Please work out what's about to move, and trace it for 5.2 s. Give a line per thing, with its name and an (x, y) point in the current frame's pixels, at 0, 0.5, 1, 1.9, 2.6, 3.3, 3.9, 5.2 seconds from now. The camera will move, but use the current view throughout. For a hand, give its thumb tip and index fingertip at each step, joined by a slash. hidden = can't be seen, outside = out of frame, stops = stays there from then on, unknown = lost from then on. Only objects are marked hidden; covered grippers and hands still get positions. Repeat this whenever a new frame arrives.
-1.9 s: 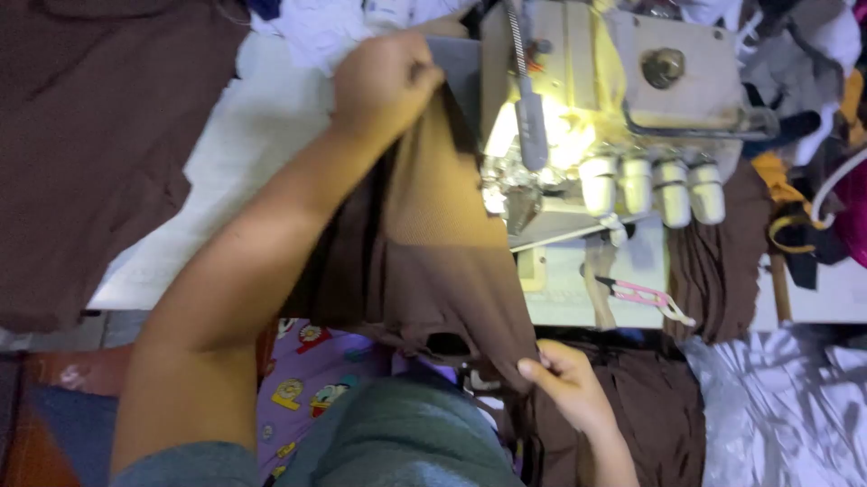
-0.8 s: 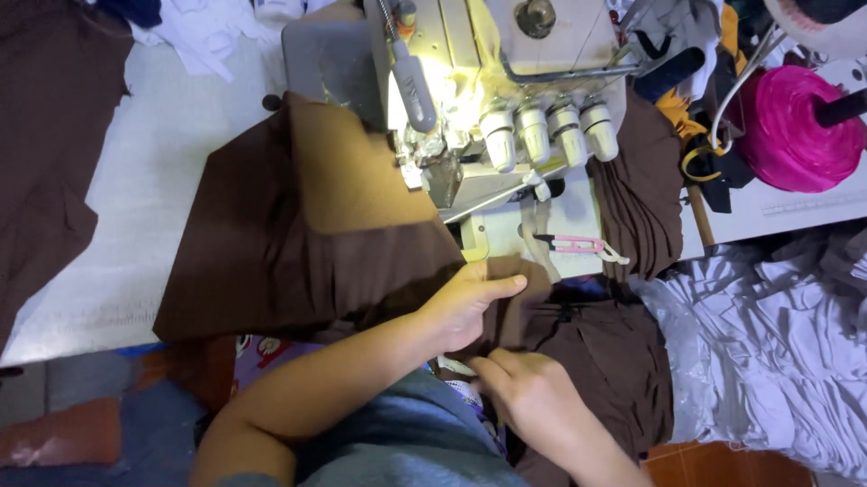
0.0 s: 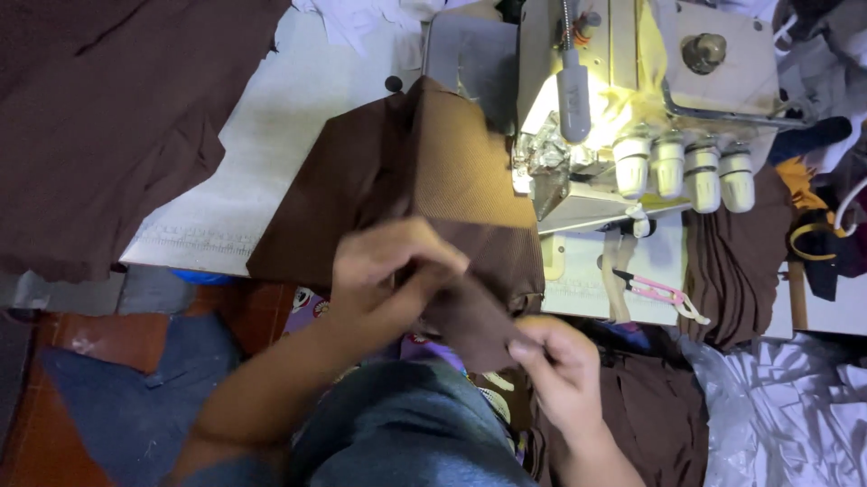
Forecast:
brown T-shirt with white bow print: (393, 189) (393, 189) (393, 189) (397, 183) (399, 178) (406, 187) (406, 190) (405, 154)
brown sleeve piece: (474, 318) (445, 230) (462, 235) (499, 250) (496, 243) (499, 262) (501, 235) (474, 236)
left hand: (455, 266)/(464, 270) (455, 151)/(454, 114) (475, 161)/(467, 149) (496, 237)/(509, 191) (489, 230)/(495, 182) (507, 247)/(518, 195) (500, 229)/(504, 176) (431, 255)/(454, 197)
right hand: (517, 343)/(514, 346) (471, 276)/(469, 271) (474, 283)/(471, 281) (506, 297)/(513, 317) (497, 309)/(515, 333) (502, 314)/(508, 331) (506, 297)/(512, 317) (450, 322)/(452, 298)

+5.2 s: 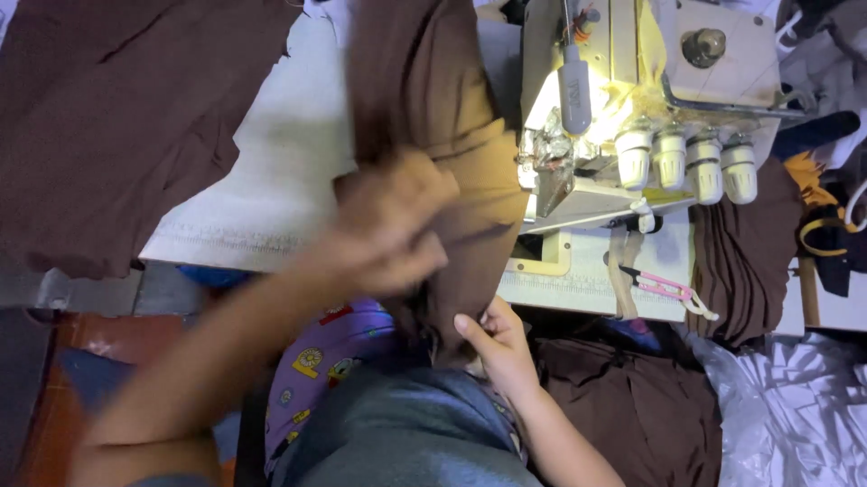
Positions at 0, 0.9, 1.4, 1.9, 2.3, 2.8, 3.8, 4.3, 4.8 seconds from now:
brown T-shirt with white bow print: (413, 149) (424, 188) (418, 202) (413, 203) (411, 220) (341, 175) (342, 186) (353, 189) (358, 189)
brown sleeve piece: (481, 230) (482, 229) (481, 209) (479, 189) (476, 178) (463, 151) (472, 186) (471, 191) (476, 192)
left hand: (440, 249)/(461, 192) (446, 266)/(454, 265) (485, 295)/(494, 293) (498, 261)/(507, 251) (337, 222)/(332, 230) (455, 240)/(464, 208) (482, 274)/(483, 289) (493, 313)/(496, 320) (485, 315)/(491, 321)
right hand: (459, 317)/(461, 294) (487, 326)/(482, 310) (496, 303)/(490, 304) (510, 293)/(501, 297) (495, 321)/(497, 340) (474, 316)/(475, 314) (487, 309)/(486, 318) (500, 302)/(490, 305) (478, 332)/(477, 336)

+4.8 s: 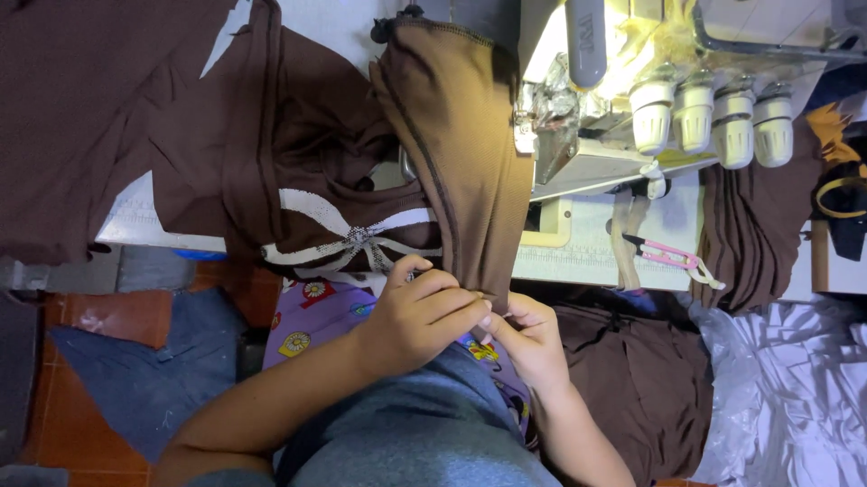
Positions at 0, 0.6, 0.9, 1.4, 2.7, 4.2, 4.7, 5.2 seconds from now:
brown T-shirt with white bow print: (332, 162) (338, 165) (337, 160) (317, 129) (233, 179) (665, 457) outside outside
brown sleeve piece: (467, 162) (468, 151) (467, 148) (467, 127) (475, 253) hidden hidden hidden
brown T-shirt with white butterfly print: (81, 101) (81, 101) (81, 101) (81, 101) (81, 101) (81, 101) (39, 68) (27, 71)
left hand: (479, 304)/(485, 308) (489, 334)/(499, 318) (485, 333)/(491, 337) (494, 288)/(490, 221) (431, 297)/(434, 263) (525, 351)/(541, 355) (92, 45)/(77, 31) outside/(98, 14)
right hand: (471, 315)/(470, 318) (480, 320)/(477, 338) (491, 330)/(480, 300) (506, 276)/(489, 268) (545, 295)/(542, 293) (516, 469)/(525, 463) (475, 339)/(466, 319) (377, 363)/(370, 344)

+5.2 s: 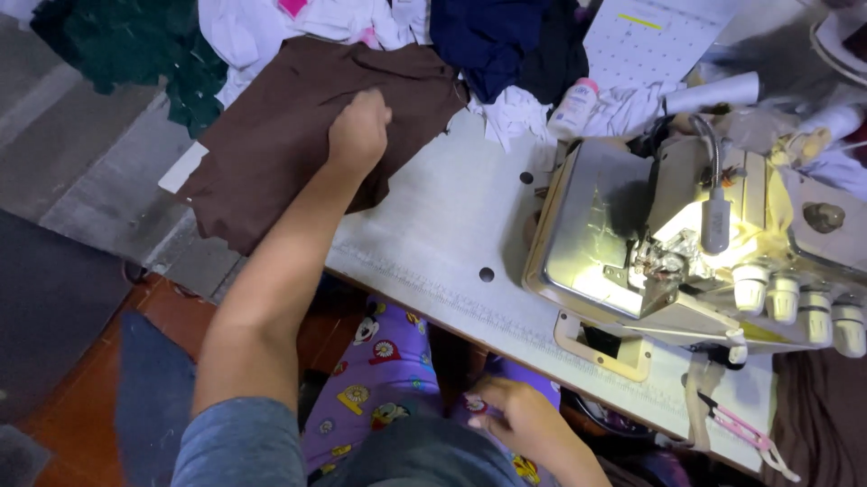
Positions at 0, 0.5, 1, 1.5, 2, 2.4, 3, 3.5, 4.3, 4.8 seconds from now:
brown T-shirt with white butterfly print: (318, 135) (465, 300) (579, 352) (621, 384) (569, 363) (529, 307) (545, 304) (498, 284) (566, 271) (566, 271)
brown sleeve piece: hidden hidden hidden hidden hidden hidden (839, 398) (864, 384) (700, 417) (616, 362)
left hand: (382, 108)/(377, 118) (509, 260)/(525, 262) (495, 321)/(499, 301) (505, 298)/(510, 300) (446, 301)/(459, 278) (450, 134)/(450, 122) (614, 211)/(604, 210) (460, 148)/(477, 142) (685, 413)/(699, 403) (618, 343)/(623, 306)
right hand: (470, 421)/(466, 403) (496, 330)/(508, 282) (722, 370)/(687, 355) (819, 413)/(785, 393) (704, 409)/(744, 398) outside/(695, 486) (613, 436)/(609, 444) (839, 421)/(855, 424) outside/(608, 465) (606, 406)/(606, 420)

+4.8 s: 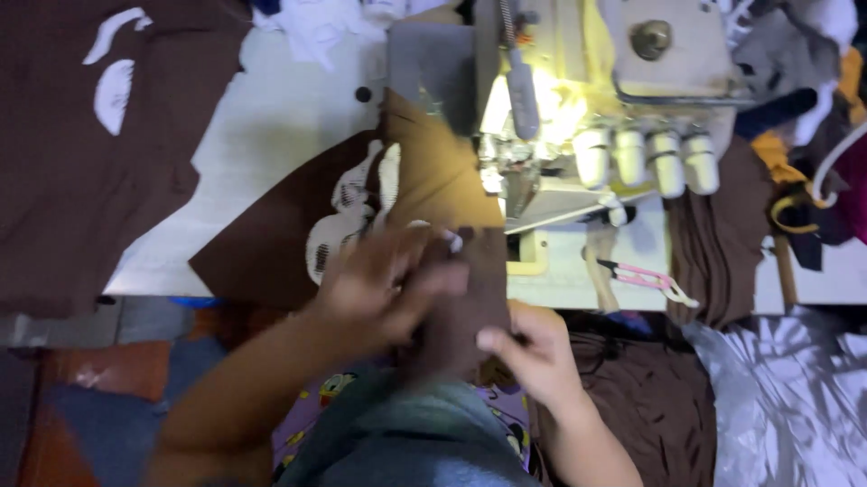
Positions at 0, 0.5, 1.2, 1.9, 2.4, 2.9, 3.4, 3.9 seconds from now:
brown T-shirt with white butterfly print: (359, 210) (359, 210) (359, 210) (355, 208) (357, 204) (355, 214) (365, 262) (350, 197)
brown sleeve piece: (454, 304) (431, 242) (429, 245) (465, 265) (465, 255) (468, 242) (455, 242) (442, 246)
left hand: (457, 279)/(454, 233) (457, 159)/(448, 123) (444, 173)/(433, 153) (482, 267)/(474, 196) (475, 230)/(477, 174) (473, 204)/(473, 147) (306, 242)/(319, 251) (407, 254)/(437, 240)
right hand: (482, 335)/(492, 344) (469, 283)/(464, 276) (452, 284)/(452, 282) (489, 311)/(505, 335) (489, 291)/(494, 310) (490, 289)/(491, 304) (485, 322)/(491, 289) (438, 336)/(441, 317)

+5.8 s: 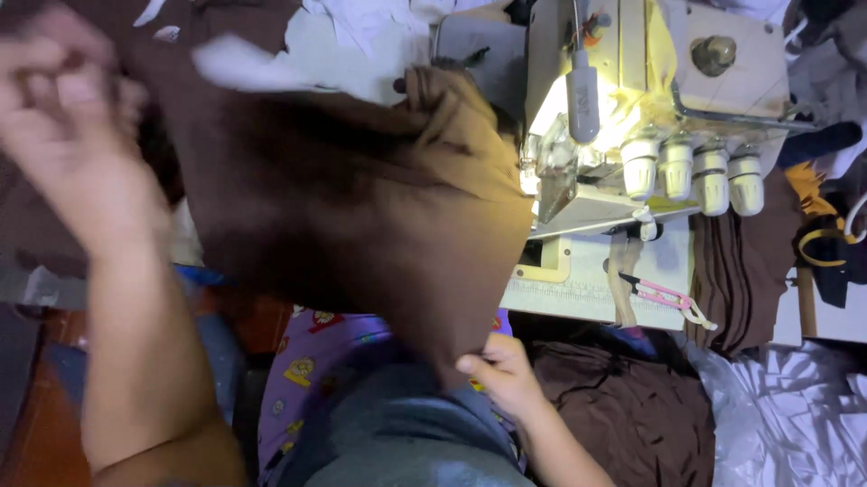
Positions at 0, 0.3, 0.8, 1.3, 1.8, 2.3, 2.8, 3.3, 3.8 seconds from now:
brown T-shirt with white butterfly print: (345, 210) (341, 224) (343, 180) (355, 201) (364, 204) (367, 207) (366, 207) (356, 212) (349, 195)
brown sleeve piece: (474, 156) (472, 156) (481, 178) (476, 192) (481, 203) (482, 201) (481, 200) (478, 201) (464, 157)
left hand: (112, 95)/(92, 90) (414, 168)/(436, 158) (465, 184)/(475, 197) (483, 293)/(477, 318) (489, 321)/(495, 324) (485, 340)/(488, 341) (489, 350)/(480, 355) (372, 246)/(370, 236) (501, 254)/(520, 235)
right hand: (461, 358)/(465, 365) (492, 315)/(496, 305) (486, 300)/(481, 296) (486, 320)/(484, 329) (492, 318)/(480, 314) (485, 350)/(493, 371) (491, 358)/(478, 339) (492, 351)/(477, 339) (508, 281)/(502, 275)

